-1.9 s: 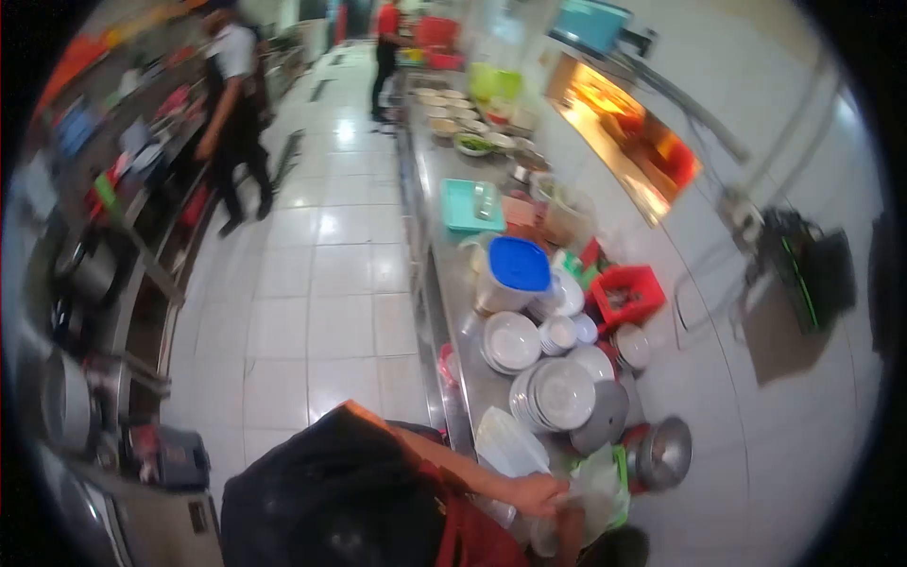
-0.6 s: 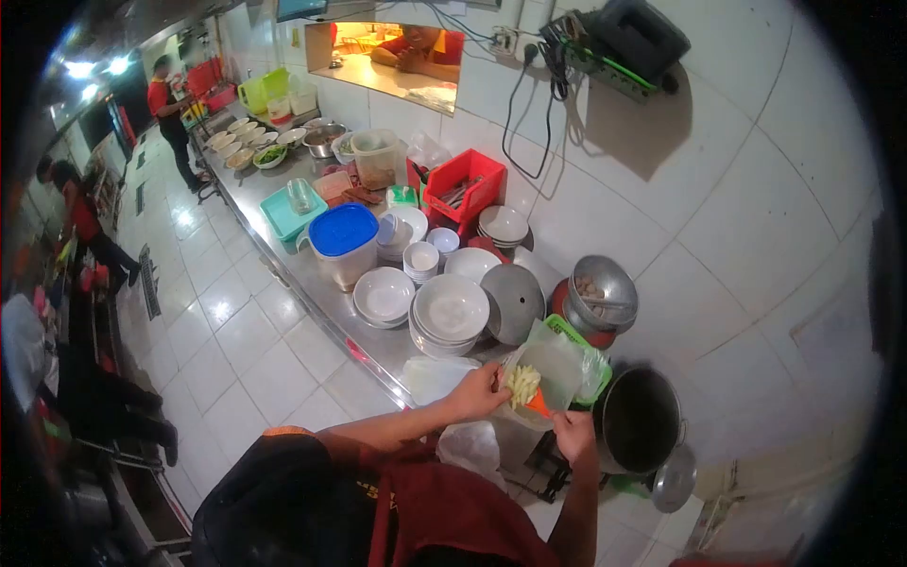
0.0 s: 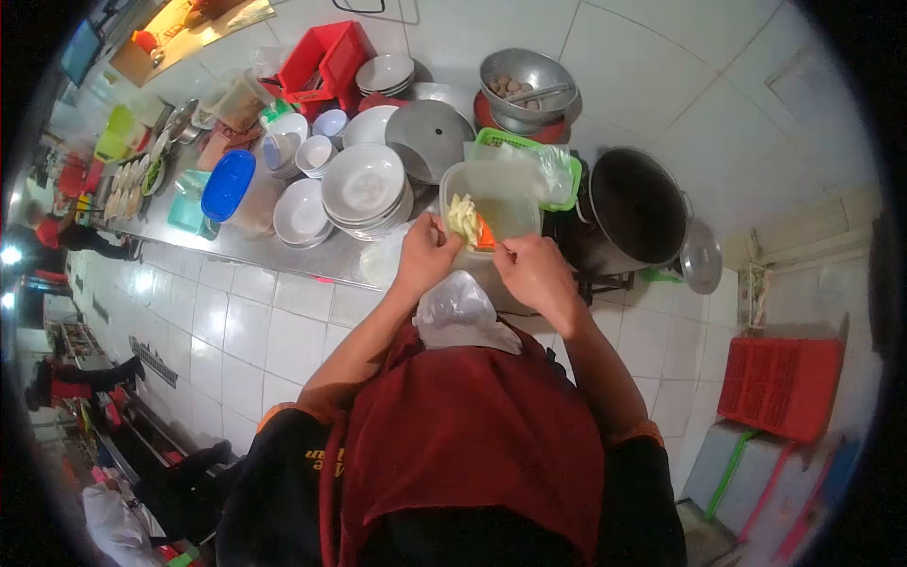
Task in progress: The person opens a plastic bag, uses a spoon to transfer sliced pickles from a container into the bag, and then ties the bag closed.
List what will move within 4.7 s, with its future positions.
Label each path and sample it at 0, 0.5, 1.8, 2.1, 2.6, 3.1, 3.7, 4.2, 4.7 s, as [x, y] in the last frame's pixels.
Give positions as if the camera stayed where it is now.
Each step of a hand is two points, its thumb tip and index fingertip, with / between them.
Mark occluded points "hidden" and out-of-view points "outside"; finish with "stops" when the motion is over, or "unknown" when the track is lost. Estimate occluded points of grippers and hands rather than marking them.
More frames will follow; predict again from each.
orange plastic spoon: [486, 237] [490, 239] [494, 223] [424, 260] [381, 260] [371, 242] [386, 248] [433, 239] [468, 233]
translucent plastic pickle container: [490, 207] [489, 209] [466, 207] stops
sliced pickles: [463, 218] [466, 220] [461, 201] [390, 246] [376, 268] [356, 255] [362, 258] hidden hidden
left hand: [455, 232]/[444, 230] [450, 234]/[442, 232] [346, 241]/[355, 210] [337, 253]/[349, 219] [353, 271]/[359, 236] [352, 262]/[357, 233] [349, 242]/[348, 217] [425, 233]/[416, 224] [431, 238]/[424, 235]
right hand: [501, 245]/[508, 257] [508, 241]/[511, 247] [517, 227]/[517, 236] [448, 259]/[450, 264] [391, 252]/[399, 255] [383, 266]/[384, 261] [428, 263]/[422, 246] [457, 211]/[466, 208] [478, 228]/[483, 219]

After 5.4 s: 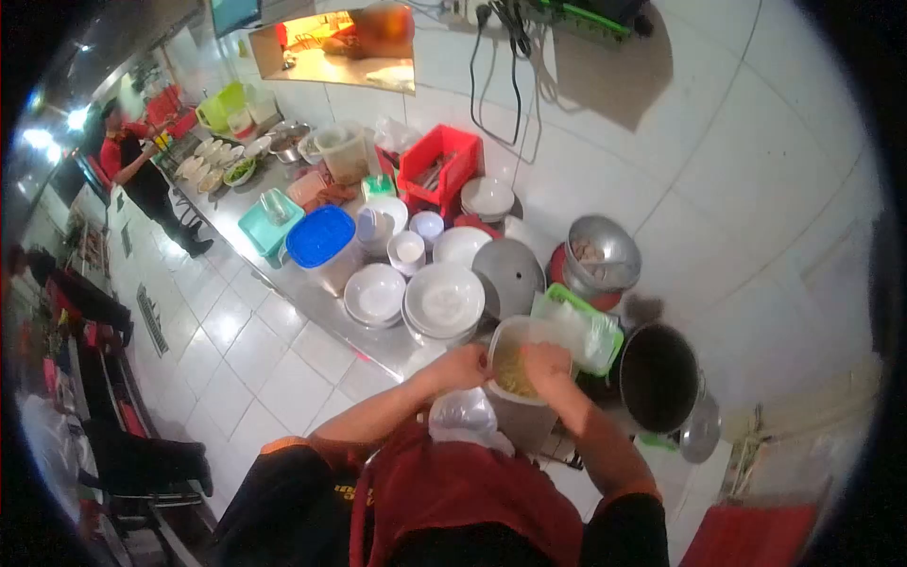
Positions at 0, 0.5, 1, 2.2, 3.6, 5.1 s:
orange plastic spoon: [515, 367] [512, 360] [522, 370] [527, 363] [522, 378] [548, 360]
translucent plastic pickle container: [527, 360] [526, 361] [528, 360] [542, 370] [547, 361] [526, 358]
left hand: [492, 367]/[482, 361] [492, 369]/[485, 372] [495, 369]/[488, 373] [504, 387]/[496, 386] [516, 378]/[508, 377] [491, 358]/[481, 358]
right hand: [527, 353]/[532, 357] [524, 358]/[527, 358] [528, 369]/[533, 365] [538, 373]/[540, 375] [534, 387]/[538, 390] [571, 377]/[568, 378]

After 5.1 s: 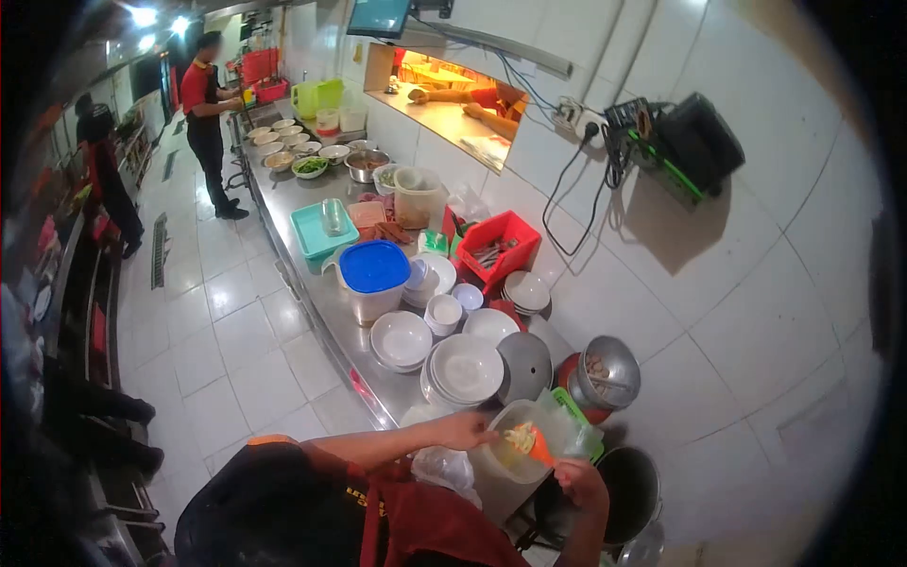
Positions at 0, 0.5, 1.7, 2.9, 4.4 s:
orange plastic spoon: [540, 448] [533, 444] [473, 444] [429, 410] hidden
translucent plastic pickle container: [522, 441] [523, 435] [523, 435] [523, 435] [521, 463]
small clear plastic bag: [425, 418] [453, 427] [451, 428] [440, 416] [440, 425]
sliced pickles: [520, 438] [521, 427] [468, 426] hidden hidden
left hand: [496, 431]/[485, 428] [449, 398]/[446, 391] [433, 373]/[436, 371] [417, 384]/[434, 385] [479, 460]/[478, 454]
right hand: [556, 467]/[552, 467] [545, 460]/[539, 467] [482, 485]/[486, 472] [434, 429]/[437, 433] [510, 463]/[513, 463]

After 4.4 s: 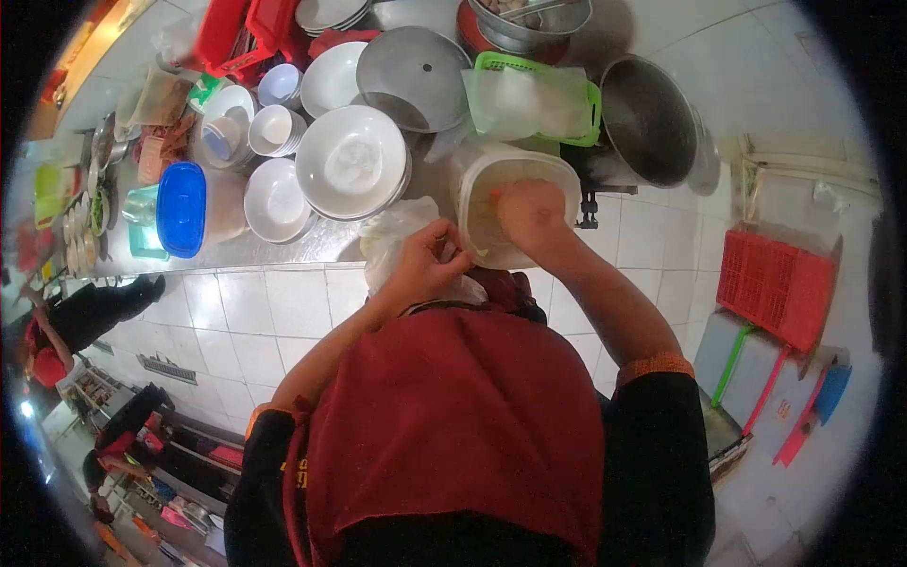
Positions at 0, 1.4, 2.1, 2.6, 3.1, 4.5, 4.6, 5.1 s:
orange plastic spoon: hidden [491, 205] [566, 271] [523, 217] [506, 208] [510, 184] [516, 186] [526, 195]
translucent plastic pickle container: [517, 207] [527, 224] [528, 227] [527, 223] [522, 226] [525, 198] [526, 190] [506, 172]
sliced pickles: hidden hidden [508, 210] [502, 206] hidden [488, 176] [492, 176] [496, 177]
left hand: [469, 248]/[461, 240] [473, 261]/[468, 252] [474, 260]/[465, 254] [473, 258]/[466, 256] [475, 260]/[470, 252] [485, 230]/[475, 223] [483, 225]/[473, 221] [461, 207]/[451, 209]
right hand: [507, 206]/[510, 199] [495, 234]/[505, 232] [595, 292]/[597, 283] [536, 240]/[537, 242] [524, 218]/[531, 217] [542, 199]/[538, 216] [551, 204]/[545, 224] [563, 222]/[548, 236]

